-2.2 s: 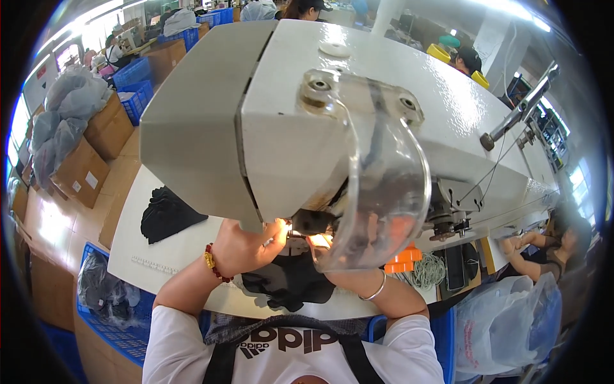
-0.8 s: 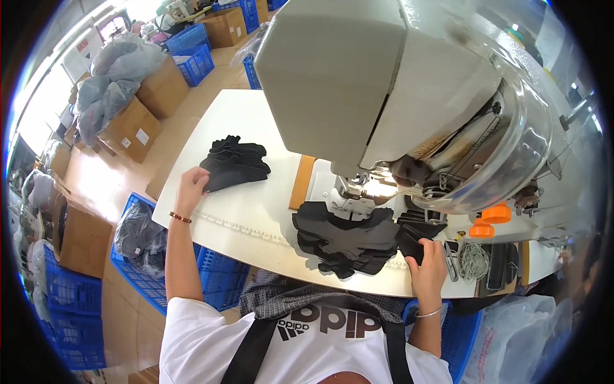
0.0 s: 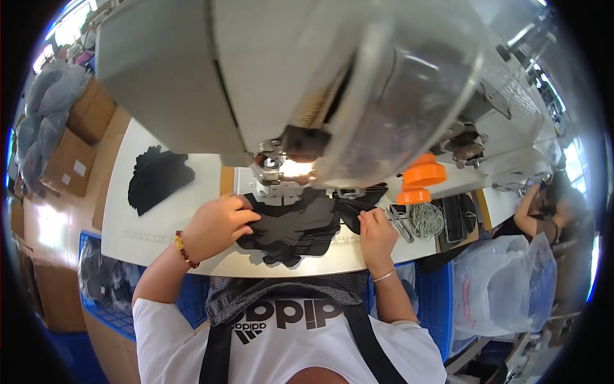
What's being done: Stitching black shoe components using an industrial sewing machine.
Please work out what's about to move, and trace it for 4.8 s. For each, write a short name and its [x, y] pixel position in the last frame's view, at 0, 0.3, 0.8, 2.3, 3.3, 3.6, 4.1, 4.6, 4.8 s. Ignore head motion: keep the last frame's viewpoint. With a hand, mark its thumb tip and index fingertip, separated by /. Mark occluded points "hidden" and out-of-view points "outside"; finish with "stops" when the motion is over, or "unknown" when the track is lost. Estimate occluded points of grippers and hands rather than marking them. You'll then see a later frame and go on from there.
black winged shoe panel: [288, 221] [294, 217] [293, 210] [299, 200] [287, 213] [299, 219] [319, 230] [305, 227] [327, 233]
left hand: [250, 232]/[256, 220] [251, 234]/[255, 219] [246, 221]/[252, 214] [278, 204]/[272, 180] [270, 188]/[271, 192] [268, 193]/[272, 192] [278, 196]/[280, 194] [270, 205]/[274, 193] [266, 204]/[281, 187]
right hand: [361, 217]/[365, 220] [361, 218]/[365, 220] [356, 232]/[362, 220] [330, 197]/[327, 185] [332, 192]/[328, 178] [332, 190]/[329, 180] [320, 197]/[315, 184] [320, 200]/[318, 191] [320, 208]/[317, 199]

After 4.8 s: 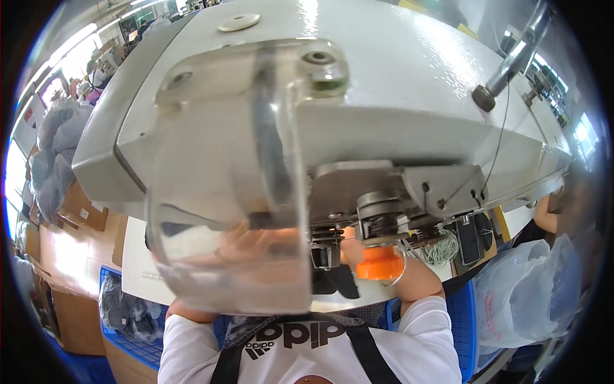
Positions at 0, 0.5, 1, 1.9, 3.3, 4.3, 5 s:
black winged shoe panel: [331, 276] [297, 247] [300, 272] [288, 253] [314, 271] hidden [301, 252]
left hand: [270, 253]/[282, 237] [279, 255]/[277, 233] [266, 253]/[274, 238] [262, 241]/[268, 228] [265, 238]/[272, 228] [283, 248]/[290, 239] [273, 239]/[275, 230]
right hand: [324, 251]/[321, 242] [335, 261]/[330, 253] [308, 271]/[314, 253] [314, 263]/[315, 251] [316, 259]/[305, 242] [292, 241]/[290, 232] [308, 246]/[308, 236]

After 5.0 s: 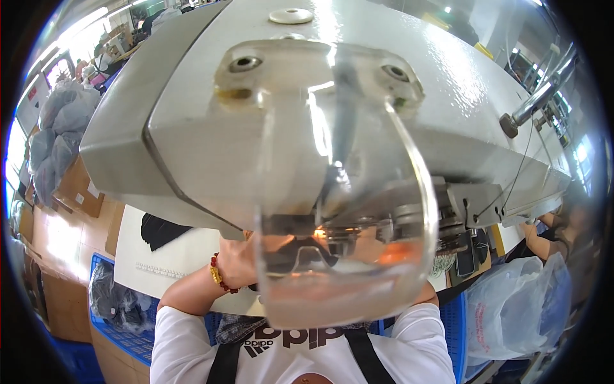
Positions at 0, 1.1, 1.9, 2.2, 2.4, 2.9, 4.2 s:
black winged shoe panel: [302, 254] [289, 255] [221, 212] [208, 203] [175, 219] [174, 220] [166, 236]
black winged shoe panel: hidden hidden [290, 263] [290, 263] [290, 263] [290, 263] [305, 272]
left hand: [275, 240]/[278, 231] [272, 237]/[271, 226] [250, 178]/[252, 170] [204, 189]/[206, 185] [154, 228]/[155, 225] [160, 230]/[155, 223] [277, 248]/[276, 242]
right hand: [311, 249]/[311, 239] [316, 245]/[308, 238] [371, 272]/[378, 261] [370, 276]/[377, 260] [370, 273]/[373, 258] [377, 264]/[380, 262] [327, 249]/[317, 229]

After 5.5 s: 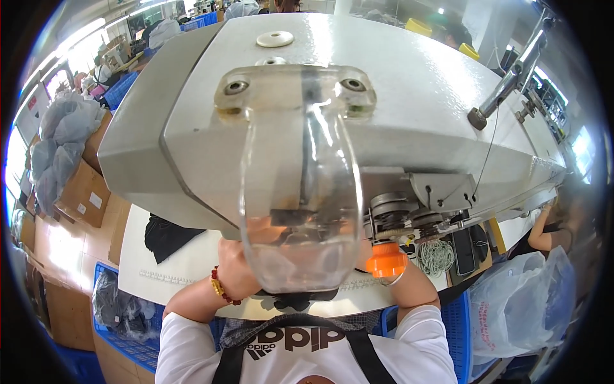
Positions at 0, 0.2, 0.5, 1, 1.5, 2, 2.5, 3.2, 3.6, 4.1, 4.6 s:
black winged shoe panel: [305, 252] [304, 255] [318, 271] [303, 255] [294, 256] [304, 275] [294, 252] [296, 275] [316, 273] [294, 249] [315, 273]
right hand: [331, 244]/[321, 232] [331, 246]/[323, 232] [332, 247]/[325, 226] [323, 255]/[315, 241] [309, 268]/[303, 251] [310, 272]/[314, 261] [310, 260]/[317, 260] [311, 270]/[312, 256] [306, 266]/[303, 255] [309, 265]/[298, 249] [324, 248]/[307, 238]

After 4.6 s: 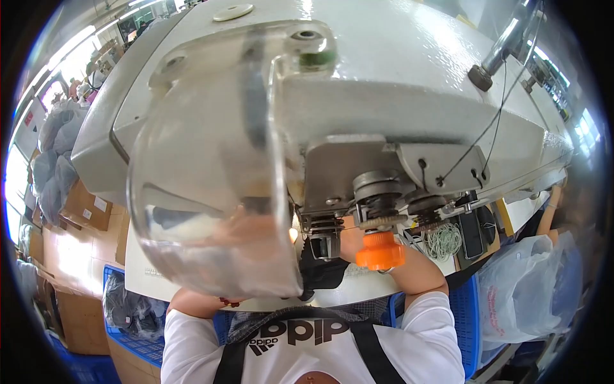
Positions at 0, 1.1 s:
black winged shoe panel: [319, 263] [304, 242]
right hand: [326, 237]/[308, 227] [313, 236]/[316, 228]

